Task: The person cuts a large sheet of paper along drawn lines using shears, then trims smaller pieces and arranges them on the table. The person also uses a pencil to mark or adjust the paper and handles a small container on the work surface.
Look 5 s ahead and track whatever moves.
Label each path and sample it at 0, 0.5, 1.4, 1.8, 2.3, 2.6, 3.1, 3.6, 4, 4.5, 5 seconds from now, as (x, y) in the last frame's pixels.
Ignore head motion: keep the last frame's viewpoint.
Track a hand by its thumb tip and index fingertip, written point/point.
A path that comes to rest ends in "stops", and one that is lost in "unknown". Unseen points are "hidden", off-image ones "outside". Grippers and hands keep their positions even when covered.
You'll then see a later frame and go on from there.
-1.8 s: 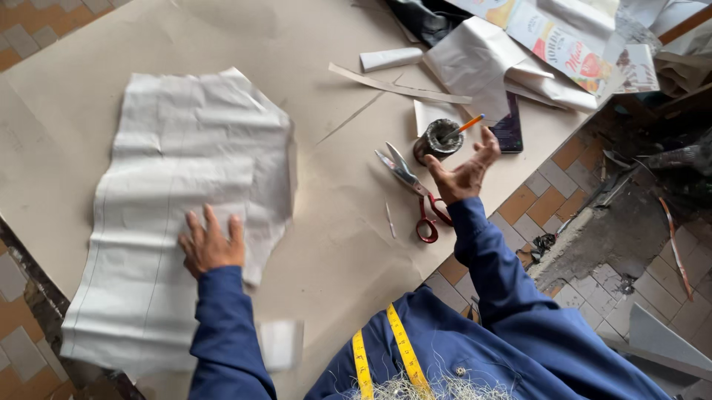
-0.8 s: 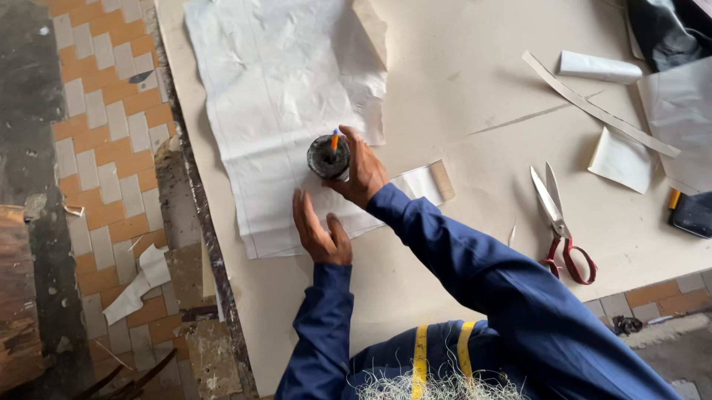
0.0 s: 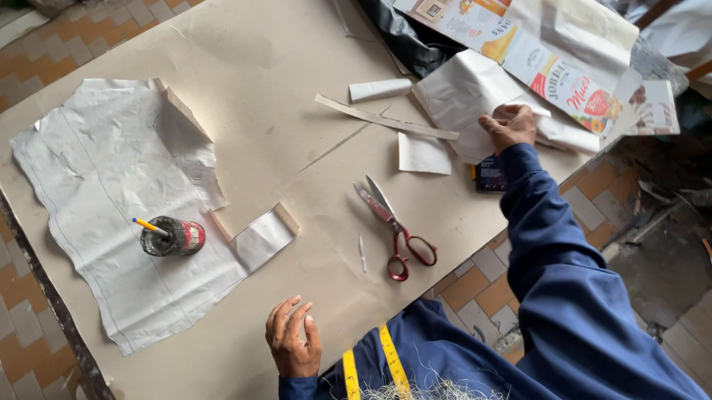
long creased white paper pattern with angular flared end: (469, 98) (512, 96) (384, 210) (352, 236) (366, 234) (356, 261) (307, 326) (285, 341) (277, 359) (279, 359) (272, 354)
small white paper square: (424, 153) (424, 153) hidden hidden hidden hidden (412, 210) (407, 221) (410, 237) (418, 237) (388, 298)
thin beige paper strip: (386, 120) (370, 145) (352, 138) stops
left hand: (307, 321)/(308, 307) (424, 218)/(388, 186) (330, 296)/(315, 282) (294, 343)/(290, 331) (303, 339)/(270, 321) (275, 377)/(229, 377) outside outside (302, 364)/(270, 349) (331, 341)/(320, 329) (354, 317)/(336, 293)
right hand: (485, 114)/(506, 109) (469, 163)/(460, 150) (474, 142)/(471, 140) (407, 183)/(416, 159) (423, 171)/(438, 141) (428, 189)/(431, 181) (403, 245)/(409, 237) (394, 262)/(396, 245) (411, 230)/(424, 206) (415, 235)/(412, 225) (387, 292)/(376, 261)

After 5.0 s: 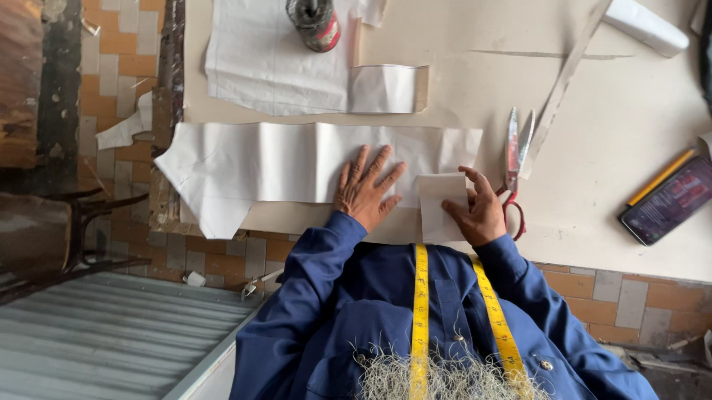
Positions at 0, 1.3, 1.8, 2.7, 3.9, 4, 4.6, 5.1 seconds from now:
long creased white paper pattern with angular flared end: (317, 164) (331, 155) stops
left hand: (399, 196)/(402, 164) (421, 180)/(410, 157) (402, 197)/(415, 195) (405, 200)/(412, 194) (420, 210)/(415, 203) (419, 209)/(415, 203) (415, 207)/(410, 201) (416, 202)/(412, 195)
right hand: (446, 202)/(461, 168) (454, 217)/(458, 205) (459, 218)/(454, 213) (457, 226)/(453, 215) (454, 227)/(450, 222) (456, 227)/(451, 222) (478, 235)/(474, 232) (476, 227)/(470, 222)

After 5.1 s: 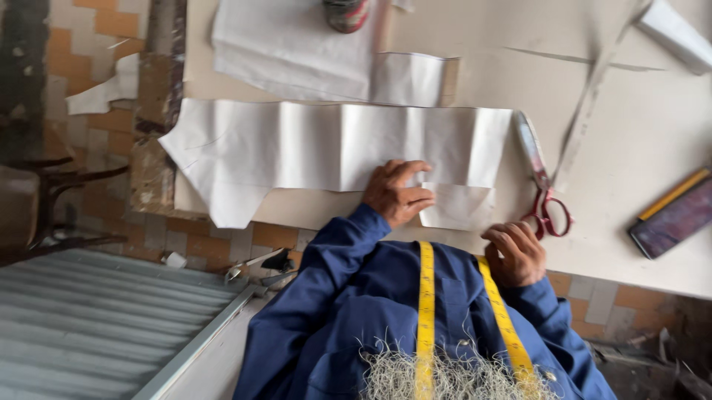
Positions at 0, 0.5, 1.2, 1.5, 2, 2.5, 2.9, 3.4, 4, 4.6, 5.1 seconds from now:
small white paper square: (456, 207) (455, 206) (458, 205) (461, 214) (494, 219) (497, 216) (484, 217) (519, 214) (399, 104) (400, 106) (402, 110)
left hand: (431, 205)/(428, 198) (426, 199)/(434, 178) (436, 201)/(444, 173) (440, 193)/(446, 166) (479, 186)/(467, 166) (487, 188)/(488, 167) (480, 187)/(481, 164) (436, 182)/(438, 170) (367, 114)/(363, 91) (372, 121)/(377, 90) (371, 124)/(375, 93)
right hand: (492, 238)/(487, 232) (460, 217)/(478, 189) (462, 214)/(494, 185) (479, 226)/(494, 215) (502, 240)/(507, 237) (502, 237)/(503, 237) (498, 239)/(496, 251) (535, 233)/(535, 229) (423, 96)/(428, 83) (426, 113)/(453, 94) (425, 119)/(455, 110)

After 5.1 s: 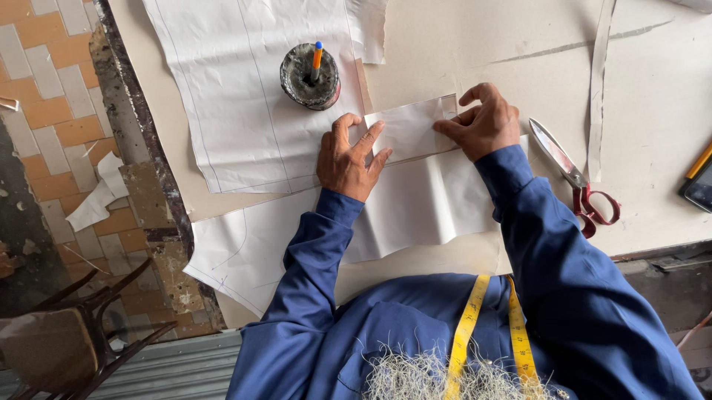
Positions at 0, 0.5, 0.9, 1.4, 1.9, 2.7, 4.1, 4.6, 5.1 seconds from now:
small white paper square: (412, 129) (492, 102) (610, 225) (589, 276) (551, 246) (342, 314) hidden hidden (184, 146)
long white paper pattern with curved end: (112, 174) (112, 174) (112, 174) (112, 174) (112, 174) (112, 174) (148, 102) (121, 112) (31, 161)
left hand: (387, 155)/(380, 126) (389, 156)/(377, 126) (524, 227)/(530, 212) (582, 281)/(591, 271) (458, 293)/(450, 277) (282, 357)/(284, 351) (188, 150)/(168, 148) (157, 162)/(150, 159) (37, 186)/(35, 188)
right hand: (439, 128)/(465, 107) (525, 120)/(540, 101) (635, 246)/(634, 245) (605, 304)/(608, 301) (577, 256)/(584, 253) (352, 310)/(361, 301) unknown

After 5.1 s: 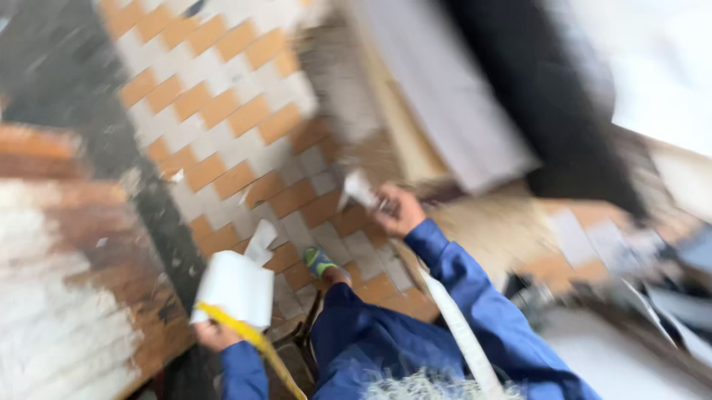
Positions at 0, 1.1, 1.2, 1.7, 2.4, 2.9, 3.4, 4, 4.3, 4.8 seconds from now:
small white paper square: (358, 191) outside outside outside outside outside outside outside (669, 11) (659, 13)
long white paper pattern with curved end: (236, 289) outside outside outside outside outside outside outside outside outside
left hand: (218, 307)/(216, 310) (640, 49)/(634, 44) (671, 48)/(672, 40) outside outside outside (694, 6)/outside (688, 42)/outside (685, 30)/(649, 6) (680, 26)/(650, 1)
right hand: (375, 218)/(380, 208) outside outside outside outside outside outside outside outside outside

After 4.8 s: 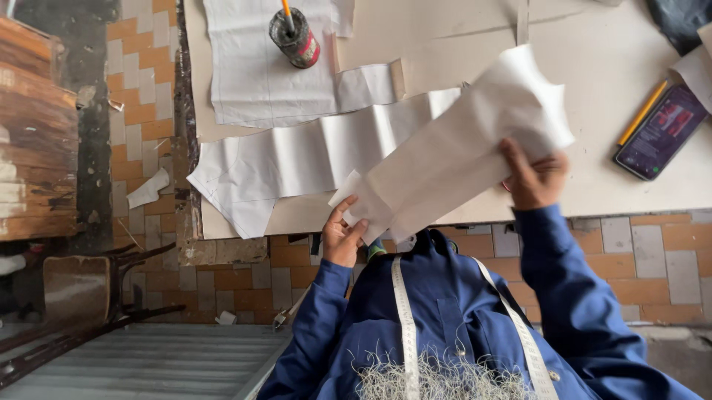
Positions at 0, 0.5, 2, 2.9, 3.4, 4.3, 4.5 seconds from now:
black glue can with red label: (295, 39) (295, 39) (295, 39) (298, 67) (283, 39) stops
orange pen-handled glue brush: outside outside outside (272, 23) (559, 97) (480, 154) (501, 156)
small white paper square: (358, 206) (326, 139) (233, 119) (228, 25) (221, 55) (420, 105) (428, 110)
long white paper pattern with curved end: (462, 150) (562, 117) (558, 158) stops
left hand: (368, 221)/(358, 196) (337, 150)/(327, 138) (255, 133)/(233, 117) (283, 55)/(240, 33) (302, 87)/(240, 66) (411, 159)/(412, 99) (405, 154)/(417, 108)
right hand: (507, 145)/(510, 140) (591, 114)/(596, 112) (607, 178)/(666, 168) (264, 19)/(251, 13) (561, 83)/(543, 90) (482, 147)/(485, 148) (500, 151)/(502, 153)

